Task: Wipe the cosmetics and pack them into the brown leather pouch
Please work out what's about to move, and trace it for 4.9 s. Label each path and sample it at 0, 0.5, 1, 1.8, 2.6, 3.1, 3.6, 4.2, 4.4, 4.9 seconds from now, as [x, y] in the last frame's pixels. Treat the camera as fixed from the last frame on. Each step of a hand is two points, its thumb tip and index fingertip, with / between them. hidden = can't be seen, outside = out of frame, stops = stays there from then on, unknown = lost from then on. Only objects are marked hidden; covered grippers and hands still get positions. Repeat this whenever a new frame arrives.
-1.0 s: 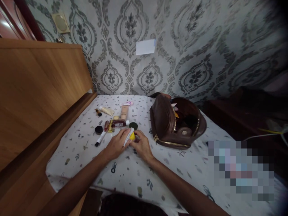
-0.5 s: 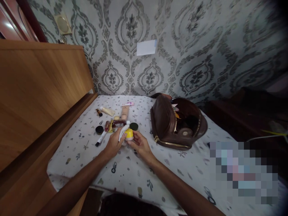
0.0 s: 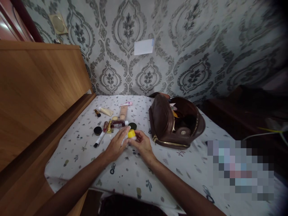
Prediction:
white wipe: [126, 136] [127, 135] [124, 132] [120, 131] [123, 133] [125, 140] [122, 138] [128, 141] [129, 142] [130, 143]
small jar with yellow lid: [131, 136] [134, 132] [126, 141] [130, 138] [133, 135] [132, 137] [130, 143] [197, 110] [187, 121] [183, 120]
left hand: [128, 140]/[130, 127] [126, 140]/[131, 134] [124, 131]/[127, 134] [122, 130]/[122, 128] [127, 135]/[129, 134] [127, 134]/[126, 143] [127, 134]/[126, 133] [128, 135]/[125, 140] [129, 134]/[126, 138] [131, 135]/[127, 140]
right hand: [128, 140]/[132, 133] [131, 137]/[133, 130] [124, 147]/[128, 134] [128, 141]/[127, 133] [130, 139]/[133, 130] [131, 138]/[131, 132] [127, 150]/[127, 137] [195, 114]/[195, 104] [188, 124]/[182, 115] [182, 120]/[180, 122]

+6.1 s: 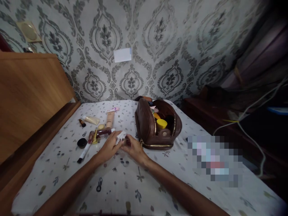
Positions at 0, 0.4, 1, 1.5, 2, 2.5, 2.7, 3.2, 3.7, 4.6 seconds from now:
white wipe: [120, 137] [119, 142] [113, 147] [113, 145] [118, 143] [116, 143] [118, 143] [118, 146] [113, 144] hidden
pale green jar with dark green lid: hidden hidden [121, 145] [121, 150] [124, 148] [122, 151] [121, 152] [122, 150] [122, 143] [132, 151]
left hand: [122, 140]/[124, 132] [118, 148]/[122, 140] [113, 143]/[116, 143] [115, 143]/[118, 144] [115, 151]/[124, 146] [119, 150]/[122, 142] [124, 157]/[124, 144] [119, 149]/[120, 150] [114, 144]/[114, 148] unknown
right hand: [120, 147]/[121, 136] [120, 148]/[119, 143] [125, 148]/[120, 147] [122, 153]/[121, 149] [121, 154]/[120, 143] [120, 158]/[120, 148] [121, 158]/[122, 149] [117, 155]/[119, 151] [121, 149]/[122, 142] [132, 161]/[131, 140]

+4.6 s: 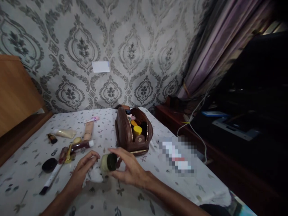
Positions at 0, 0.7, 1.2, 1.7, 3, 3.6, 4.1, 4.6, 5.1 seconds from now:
white wipe: hidden [134, 163] [133, 154] [132, 156] hidden hidden hidden hidden [41, 145]
pale green jar with dark green lid: [109, 163] [150, 122] [143, 126] [141, 125] [138, 136] [143, 113] [139, 119] [137, 119] [136, 120]
right hand: [109, 174]/[108, 151] [149, 128]/[152, 117] [144, 130]/[142, 120] [143, 128]/[139, 119] [140, 140]/[136, 135] [144, 117]/[142, 111] [138, 122]/[136, 117] [136, 120]/[134, 114] [118, 149]/[123, 154]

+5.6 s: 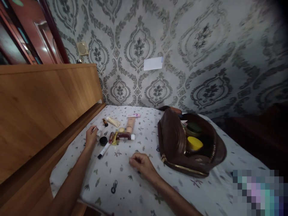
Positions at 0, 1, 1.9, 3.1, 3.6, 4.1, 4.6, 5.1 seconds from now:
white wipe: [99, 130] [106, 138] [105, 133] [120, 133] [122, 132] [119, 130] [159, 150] hidden
left hand: [98, 127]/[98, 127] [107, 140]/[109, 136] [107, 132]/[104, 134] [123, 135]/[120, 128] [124, 132]/[122, 129] [123, 128]/[122, 127] [155, 146]/[163, 140] [167, 162]/[195, 163]
right hand: [130, 159]/[133, 166] [131, 162]/[132, 168] [131, 164]/[133, 169] [131, 166]/[131, 169] [148, 162]/[147, 164] [202, 161]/[196, 160] [203, 146]/[197, 146] [205, 150]/[202, 149]

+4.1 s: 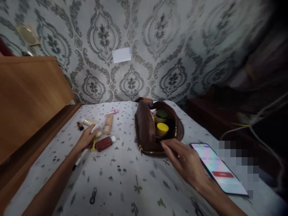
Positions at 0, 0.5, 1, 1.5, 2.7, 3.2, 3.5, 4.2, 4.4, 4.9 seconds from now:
white wipe: [95, 131] [131, 144] hidden hidden hidden hidden hidden hidden hidden hidden
small jar with yellow lid: [162, 130] [162, 129] [164, 132] [159, 138] [156, 138] [156, 138] [156, 138] [156, 138] [156, 138] [155, 136]
left hand: [99, 128]/[99, 127] [128, 141]/[135, 132] [142, 152]/[163, 146] [144, 150]/[162, 148] [143, 147]/[163, 146] [141, 148]/[161, 146] [139, 147]/[160, 146] [140, 145]/[163, 145] [139, 146]/[161, 145] [143, 147]/[157, 145]
right hand: [166, 144]/[162, 145] [168, 129]/[163, 131] [169, 133]/[167, 132] [158, 138]/[159, 138] [169, 114]/[162, 113] [168, 117]/[163, 113] [170, 117]/[166, 113] [162, 118]/[154, 106] [162, 117]/[155, 105] [168, 142]/[164, 144]

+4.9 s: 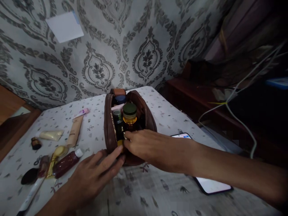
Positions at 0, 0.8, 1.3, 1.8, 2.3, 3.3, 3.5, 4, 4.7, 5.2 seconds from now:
white wipe: hidden hidden hidden [11, 161] [12, 160] [13, 157] [9, 157] outside [40, 117] [66, 99]
small pink tube: [81, 113] [81, 113] [81, 113] [81, 113] [81, 113] [81, 113] [81, 113] [81, 113] [86, 110] [73, 95]
left hand: [103, 167]/[122, 158] [99, 169]/[121, 158] [67, 187]/[86, 171] [13, 164]/[23, 155] unknown
right hand: [135, 152]/[130, 155] [124, 147]/[127, 146] [126, 144]/[123, 146] [121, 134]/[121, 145] [120, 169]/[119, 163] outside outside [71, 213]/[74, 214] [85, 206]/[77, 208] [78, 194]/[81, 185]

